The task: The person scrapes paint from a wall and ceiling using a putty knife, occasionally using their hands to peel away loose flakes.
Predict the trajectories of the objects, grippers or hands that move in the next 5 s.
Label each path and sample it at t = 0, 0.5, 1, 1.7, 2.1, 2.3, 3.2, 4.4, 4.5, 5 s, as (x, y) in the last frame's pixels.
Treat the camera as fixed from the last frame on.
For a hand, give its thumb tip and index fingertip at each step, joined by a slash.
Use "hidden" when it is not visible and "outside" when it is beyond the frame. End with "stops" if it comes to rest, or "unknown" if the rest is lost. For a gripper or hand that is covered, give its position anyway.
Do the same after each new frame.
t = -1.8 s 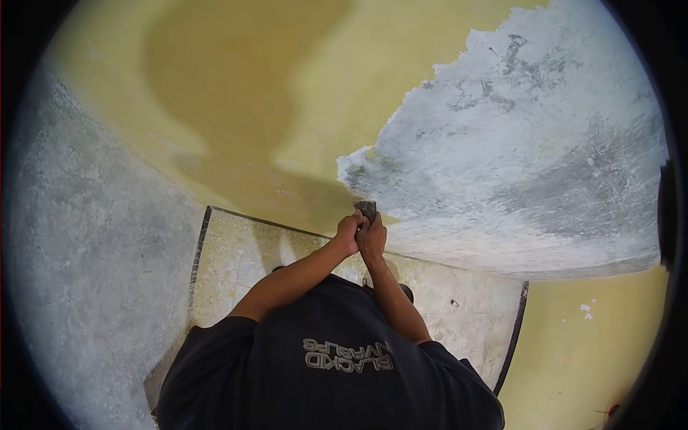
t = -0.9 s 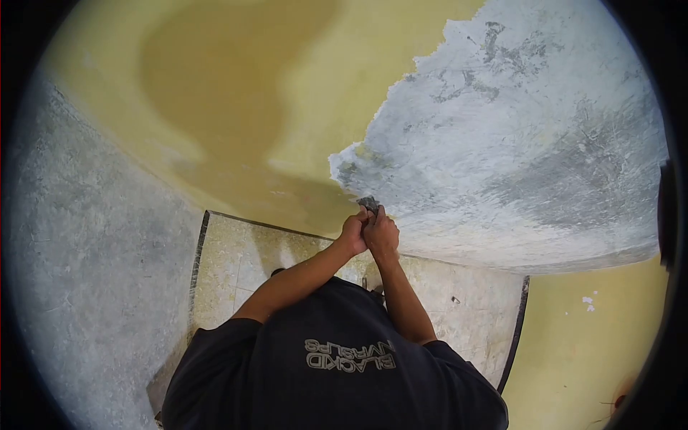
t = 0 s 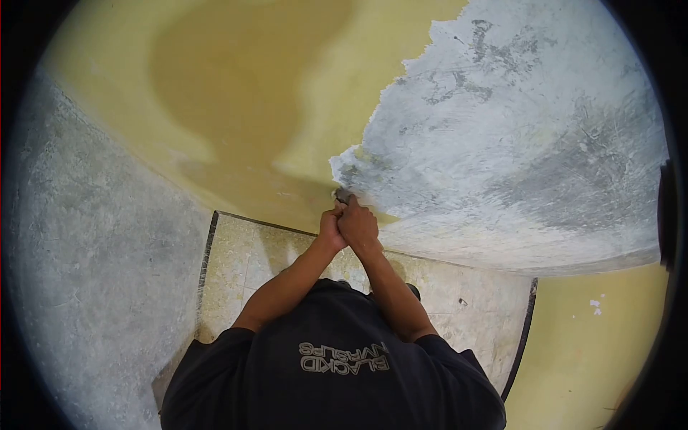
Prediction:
metal putty knife: (344, 197) (359, 202) (343, 197) (335, 193) (351, 200) (347, 196) (346, 194) (340, 188) (341, 188) (351, 192)
left hand: (343, 202)/(345, 205) (357, 208)/(355, 210) (344, 203)/(342, 204) (332, 200)/(337, 199) (349, 204)/(347, 206) (346, 204)/(345, 204) (346, 203)/(346, 203) (343, 196)/(345, 196) (341, 196)/(345, 196) (346, 200)/(351, 203)
right hand: (343, 207)/(351, 200) (359, 211)/(367, 208) (344, 206)/(352, 202) (335, 202)/(344, 195) (350, 206)/(361, 202) (348, 205)/(358, 202) (347, 205)/(356, 200) (340, 200)/(350, 192) (340, 201)/(351, 193) (349, 204)/(359, 198)

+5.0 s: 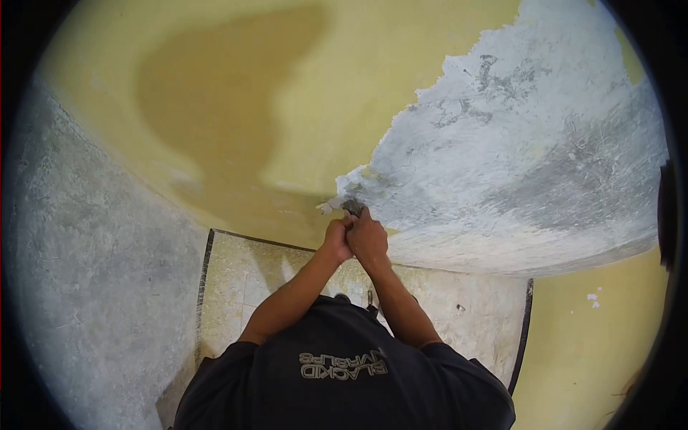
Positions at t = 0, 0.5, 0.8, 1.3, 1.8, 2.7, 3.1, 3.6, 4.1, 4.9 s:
metal putty knife: (354, 209) (342, 205) (342, 204) (331, 201) (344, 215) (377, 239) (376, 222) (371, 219) (376, 225) (369, 221)
loose paint flake: (325, 206) (325, 209) (325, 209) (321, 207) (313, 199) stops
left hand: (350, 216)/(354, 219) (341, 213)/(348, 213) (344, 214)/(351, 214) (335, 212)/(344, 212) (341, 222)/(346, 223) (340, 232)/(347, 235) (373, 229)/(379, 230) (367, 223)/(370, 225) (372, 230)/(375, 230) (367, 227)/(367, 227)
right hand: (354, 220)/(362, 214) (343, 217)/(353, 210) (343, 216)/(354, 208) (334, 218)/(343, 209) (343, 228)/(354, 224) (376, 243)/(382, 242) (377, 229)/(386, 225) (372, 227)/(380, 220) (375, 229)/(381, 230) (370, 227)/(377, 224)

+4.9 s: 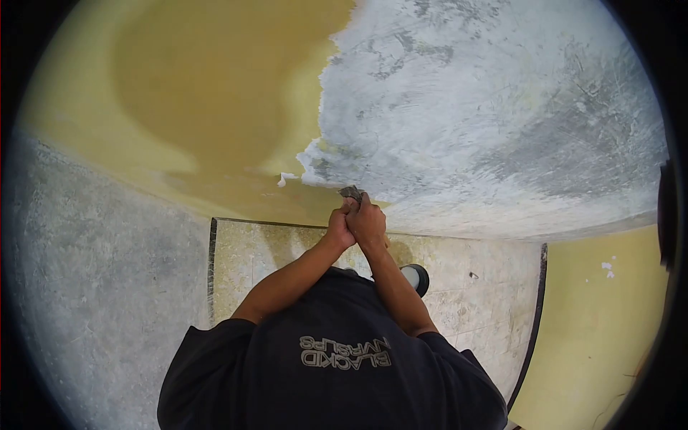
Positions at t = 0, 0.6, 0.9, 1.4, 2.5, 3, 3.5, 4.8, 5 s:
metal putty knife: (353, 196) (349, 196) (348, 197) (353, 198) (349, 194) (347, 195) (333, 191) (345, 196) (344, 195)
left hand: (352, 202)/(352, 202) (352, 206)/(353, 202) (349, 204)/(352, 202) (350, 204)/(351, 204) (348, 203)/(352, 202) (348, 203)/(350, 204) (336, 200)/(340, 200) (343, 201)/(348, 203) (344, 200)/(348, 202)
right hand: (353, 203)/(362, 198) (350, 202)/(359, 198) (350, 204)/(359, 202) (351, 205)/(360, 198) (348, 203)/(355, 200) (349, 203)/(356, 200) (337, 200)/(344, 195) (346, 202)/(354, 200) (345, 201)/(353, 200)

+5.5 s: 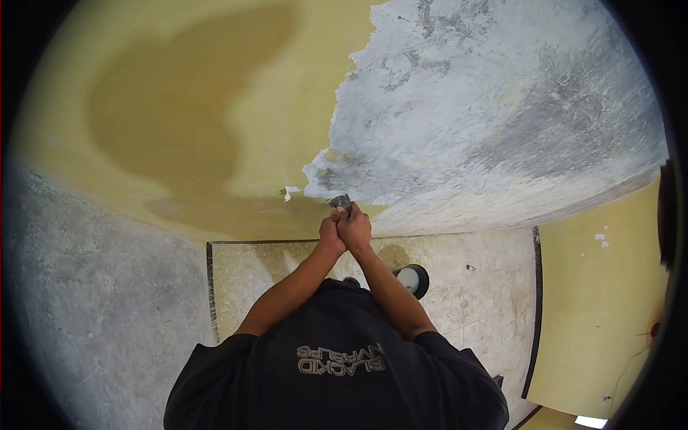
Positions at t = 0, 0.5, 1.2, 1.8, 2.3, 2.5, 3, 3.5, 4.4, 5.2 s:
metal putty knife: (342, 204) (350, 201) (344, 206) (335, 217) (340, 237) (335, 228) (324, 195) (312, 192) (318, 192) (318, 195)
loose paint flake: (287, 195) (287, 195) (287, 195) (288, 194) (286, 218) hidden hidden hidden hidden hidden
left hand: (338, 206)/(343, 209) (349, 207)/(352, 208) (338, 213)/(341, 211) (295, 199)/(288, 199) (290, 220)/(285, 220) (301, 228)/(292, 221) (319, 204)/(324, 206) (312, 200)/(310, 206) (312, 195)/(315, 199) (314, 203)/(315, 205)
right hand: (344, 209)/(351, 203) (352, 209)/(358, 204) (344, 212)/(350, 214) (334, 221)/(331, 226) (342, 239)/(338, 245) (337, 232)/(334, 239) (326, 204)/(334, 202) (317, 201)/(325, 196) (319, 199)/(328, 189) (319, 201)/(326, 194)

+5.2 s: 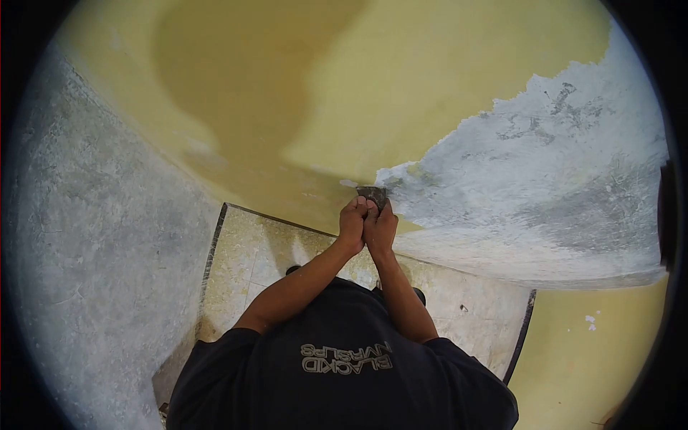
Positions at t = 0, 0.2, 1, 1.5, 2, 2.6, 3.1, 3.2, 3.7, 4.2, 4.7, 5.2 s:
left hand: (367, 204)/(368, 207) (364, 200)/(366, 204) (362, 203)/(364, 207) (361, 200)/(363, 204) (368, 200)/(371, 205) (370, 199)/(374, 204) (374, 200)/(378, 205) (373, 200)/(377, 205) (374, 195)/(378, 201) (368, 191)/(375, 199) (365, 201)/(371, 206) (366, 199)/(371, 205)
right hand: (372, 204)/(379, 199) (369, 202)/(377, 196) (367, 206)/(370, 204) (367, 200)/(366, 196) (377, 200)/(378, 197) (375, 198)/(380, 195) (381, 201)/(383, 197) (381, 203)/(383, 200) (382, 200)/(389, 196) (379, 194)/(384, 191) (372, 203)/(376, 204) (372, 201)/(375, 203)

